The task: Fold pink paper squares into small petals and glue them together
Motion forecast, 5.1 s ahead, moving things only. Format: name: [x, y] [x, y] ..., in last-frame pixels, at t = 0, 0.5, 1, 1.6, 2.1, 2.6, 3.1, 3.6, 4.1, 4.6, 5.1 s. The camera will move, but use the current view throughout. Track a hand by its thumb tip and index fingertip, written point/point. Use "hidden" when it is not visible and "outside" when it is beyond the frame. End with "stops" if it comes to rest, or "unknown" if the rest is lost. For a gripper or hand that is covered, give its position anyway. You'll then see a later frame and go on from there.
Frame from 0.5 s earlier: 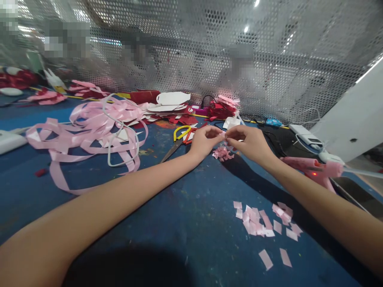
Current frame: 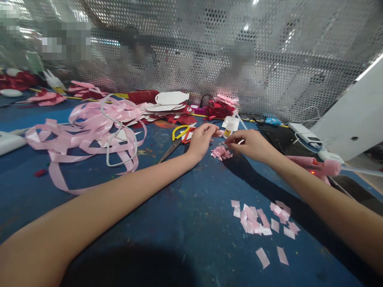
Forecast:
pink hot glue gun: [315, 168] [315, 168] [314, 168] [313, 167] [341, 166] [343, 168] [332, 173] [325, 176] [333, 173] [336, 172] [341, 168]
left hand: [216, 127]/[219, 130] [212, 125]/[216, 130] [233, 158]/[233, 155] [268, 164]/[266, 162] [272, 157]/[268, 158] [266, 157]/[263, 157] [227, 135]/[227, 133] [225, 140]/[220, 143] [252, 155]/[252, 156] [254, 156]/[254, 159] [259, 154]/[258, 157]
right hand: [231, 144]/[226, 146] [234, 143]/[220, 136] [253, 137]/[245, 137] [308, 180]/[328, 190] [330, 177]/[358, 197] [334, 179]/[363, 199] [325, 186]/[332, 195] [321, 189]/[314, 186] [326, 186]/[324, 191] [327, 185]/[327, 192] [332, 180]/[344, 196]

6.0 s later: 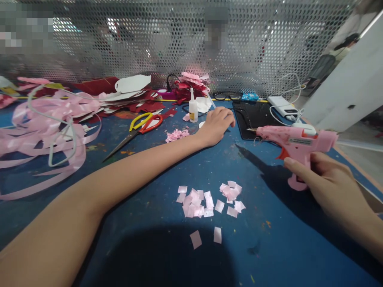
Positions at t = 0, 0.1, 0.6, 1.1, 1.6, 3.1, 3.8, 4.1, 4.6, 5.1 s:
pink hot glue gun: [299, 143] [299, 143] [300, 143] [303, 142] [311, 138] [322, 132] [328, 128] [331, 127] [331, 127] [296, 141]
left hand: [221, 126]/[232, 130] [223, 127]/[231, 132] [223, 126]/[231, 131] [224, 127]/[233, 129] [235, 138]/[233, 134] [234, 144]/[235, 144] [234, 140]/[232, 143] [230, 140]/[229, 145] [233, 132]/[234, 134] [208, 137]/[208, 131]
right hand: [283, 160]/[307, 176] [284, 161]/[309, 177] [286, 160]/[310, 177] [287, 159]/[308, 176] [297, 154]/[301, 167] [306, 152]/[307, 161] [310, 148]/[316, 161] [313, 146]/[318, 161] [315, 143]/[324, 163] [288, 154]/[298, 166]

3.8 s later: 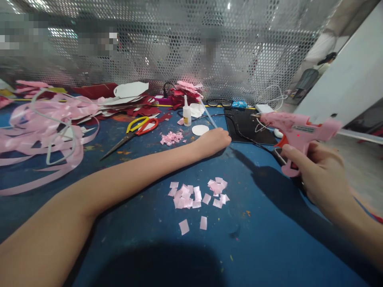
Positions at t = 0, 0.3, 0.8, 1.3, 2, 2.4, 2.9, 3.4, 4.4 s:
pink hot glue gun: [298, 131] [302, 130] [302, 130] [275, 142] [277, 137] [281, 135] [284, 133] [256, 143] [223, 140]
left hand: [223, 142]/[223, 145] [220, 143]/[219, 147] [222, 135]/[224, 136] [199, 138]/[199, 133] [221, 135]/[219, 133] [219, 139]/[221, 138] [221, 135]/[222, 137] [209, 148]/[213, 152] [192, 160]/[186, 160]
right hand: [283, 147]/[289, 159] [285, 145]/[291, 159] [286, 143]/[295, 160] [266, 153]/[276, 164] [269, 152]/[270, 162] [273, 150]/[276, 161] [276, 149]/[277, 159] [251, 157]/[260, 165] [222, 139]/[223, 139]

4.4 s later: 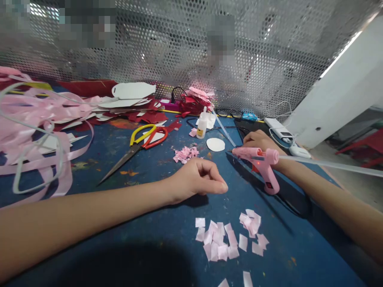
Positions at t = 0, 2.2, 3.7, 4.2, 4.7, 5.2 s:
pink hot glue gun: [261, 162] [261, 162] [236, 185] [260, 158] stops
left hand: [229, 191]/[219, 189] [227, 169]/[226, 177] [212, 161]/[219, 152] [208, 157]/[219, 151] [215, 159]/[221, 160] [221, 167]/[210, 172]

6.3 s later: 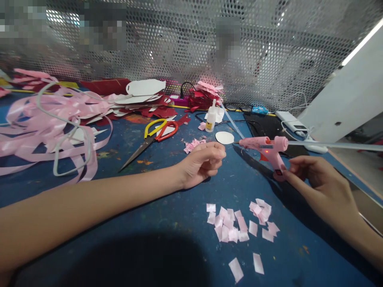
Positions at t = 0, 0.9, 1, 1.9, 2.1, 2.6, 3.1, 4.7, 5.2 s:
left hand: [228, 157]/[217, 158] [228, 155]/[217, 155] [228, 156]/[217, 156] [230, 157]/[216, 156] [231, 156]/[217, 156] [234, 152]/[236, 146] [239, 158]/[226, 164] [358, 252]/outside unknown

